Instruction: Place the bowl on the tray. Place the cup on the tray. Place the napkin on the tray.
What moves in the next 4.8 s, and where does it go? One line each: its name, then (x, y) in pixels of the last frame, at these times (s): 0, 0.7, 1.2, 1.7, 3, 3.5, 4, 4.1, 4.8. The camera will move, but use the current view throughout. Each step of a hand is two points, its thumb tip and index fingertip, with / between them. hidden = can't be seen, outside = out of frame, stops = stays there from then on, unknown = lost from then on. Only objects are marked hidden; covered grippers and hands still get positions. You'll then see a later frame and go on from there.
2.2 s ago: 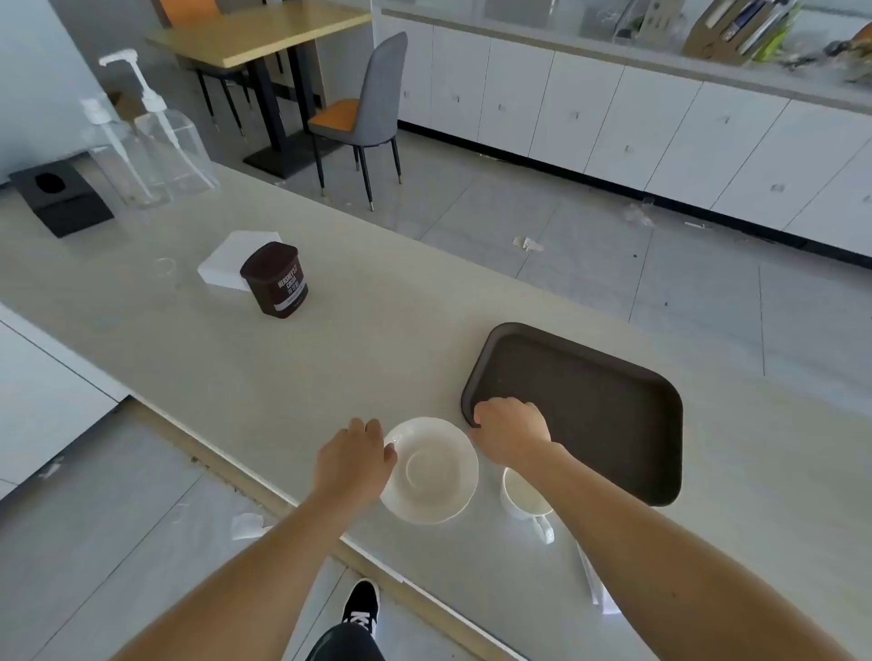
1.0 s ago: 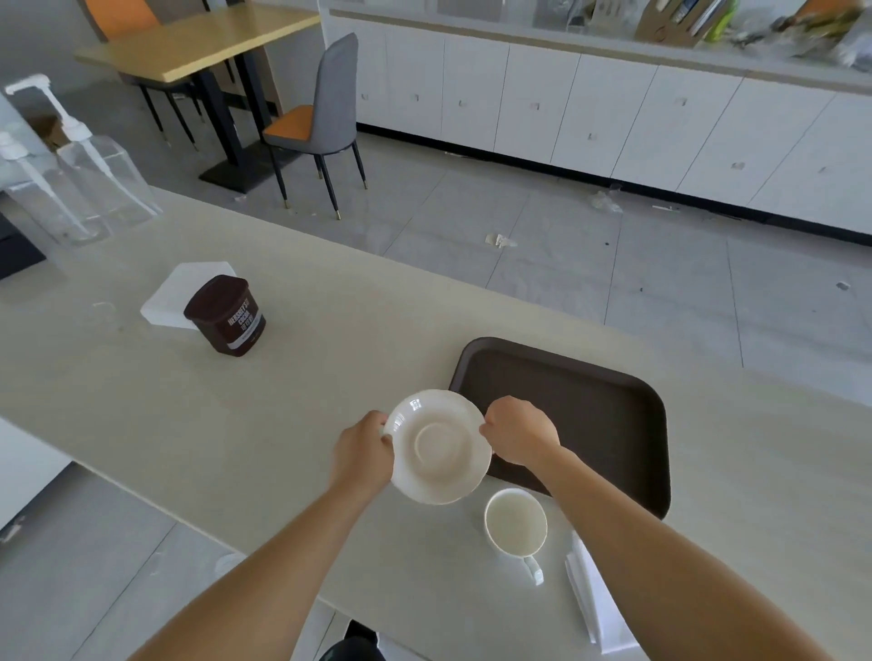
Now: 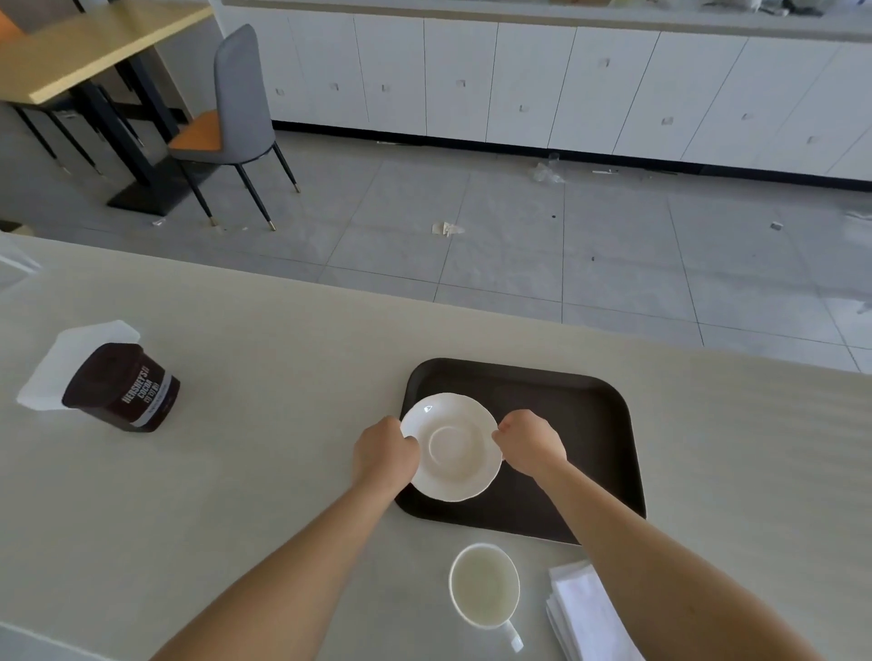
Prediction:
white cup with handle: (485, 587) (485, 587) (485, 587) (485, 587) (533, 469) stops
folded white napkin: (590, 616) (590, 616) (590, 616) (590, 616) (590, 616) (590, 616) (590, 616) (590, 616) (644, 563)
left hand: (396, 444)/(397, 449) (369, 477)/(360, 447) (373, 501)/(357, 462) stops
right hand: (503, 434)/(499, 447) (521, 466)/(515, 479) (525, 588)/(535, 617) (494, 631)/(519, 634) (556, 497)/(562, 508) (551, 495)/(560, 498) (618, 598)/(638, 576) (607, 609)/(636, 581) (660, 553)/(678, 567)

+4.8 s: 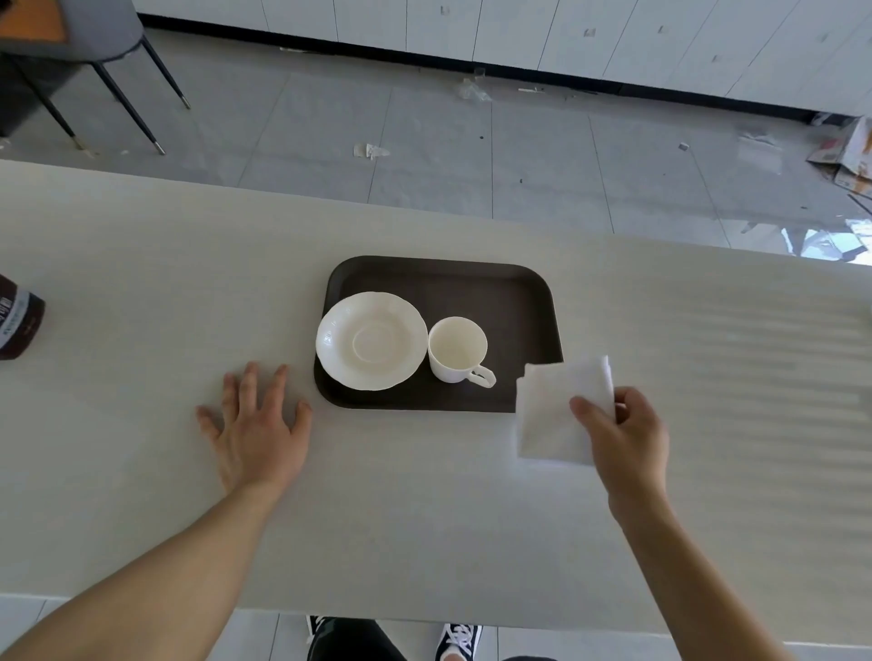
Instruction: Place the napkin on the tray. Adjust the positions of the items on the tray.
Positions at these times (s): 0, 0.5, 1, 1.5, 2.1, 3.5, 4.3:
white shallow bowl: (372, 341) (372, 341) (372, 341) (372, 341) (373, 342) (394, 323) (386, 297)
folded white napkin: (563, 410) (537, 346) (542, 360) (515, 340) stops
left hand: (298, 405)/(278, 372) (299, 406)/(279, 373) (300, 404)/(280, 372) (298, 394)/(281, 361) (318, 363)/(320, 369) (319, 388)/(311, 354) (318, 395)/(311, 358)
right hand: (576, 401)/(592, 409) (554, 342)/(563, 345) (575, 362)/(591, 366) (517, 310)/(516, 315) (429, 299)/(429, 305) (439, 300)/(441, 308) (441, 284)/(433, 290)

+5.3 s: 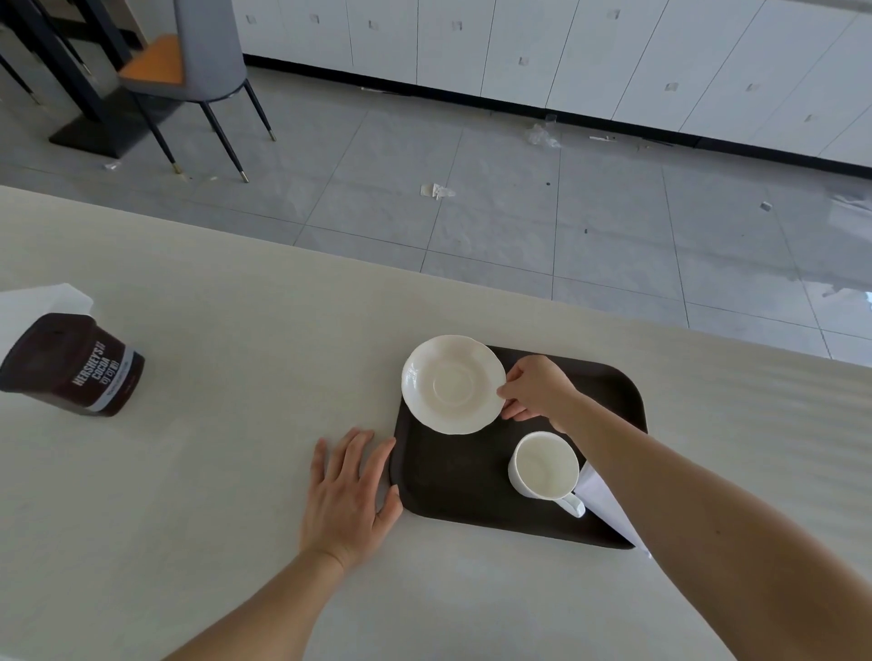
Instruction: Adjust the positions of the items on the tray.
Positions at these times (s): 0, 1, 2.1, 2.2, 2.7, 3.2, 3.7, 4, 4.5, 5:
white cup with handle: (544, 467) (544, 467) (544, 458) (547, 449) (549, 404) (546, 392) stops
right hand: (507, 392)/(508, 389) (568, 389)/(560, 392) (564, 488)/(566, 500) (564, 477)/(565, 493) (560, 429)/(560, 452) (548, 413)/(550, 436) (544, 411)/(546, 435) (544, 410)/(545, 434) (538, 410)/(542, 431) (605, 458)/(605, 464)

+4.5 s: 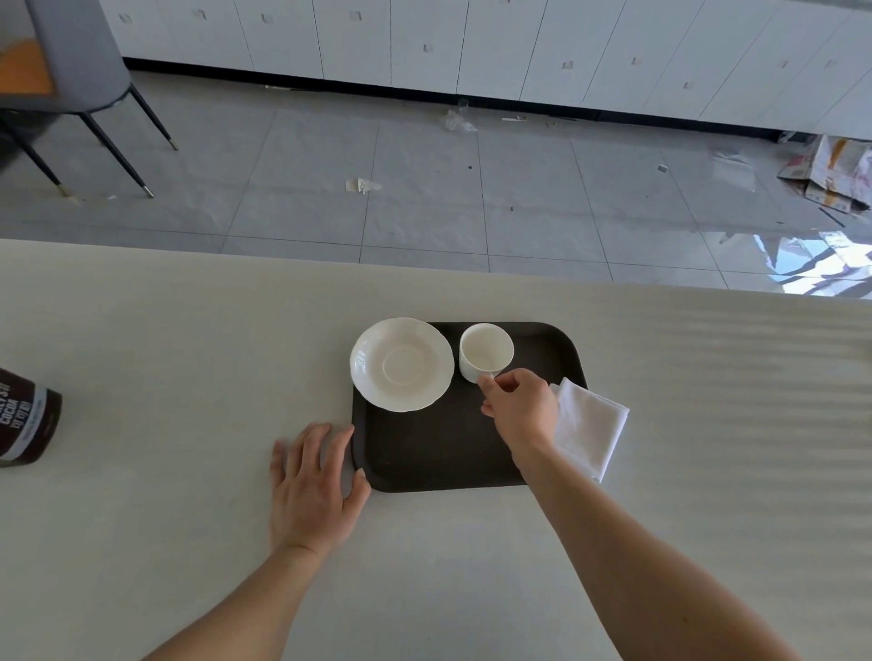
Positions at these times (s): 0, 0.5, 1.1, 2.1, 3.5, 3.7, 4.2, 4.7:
folded white napkin: (589, 428) (589, 428) (595, 440) (556, 395) (545, 365) (545, 363) stops
right hand: (485, 372)/(491, 391) (549, 405)/(550, 409) (607, 444)/(615, 468) (542, 418)/(545, 391) (528, 400)/(516, 368) (526, 399)/(516, 368) (512, 393)/(524, 344) (509, 395)/(511, 351)

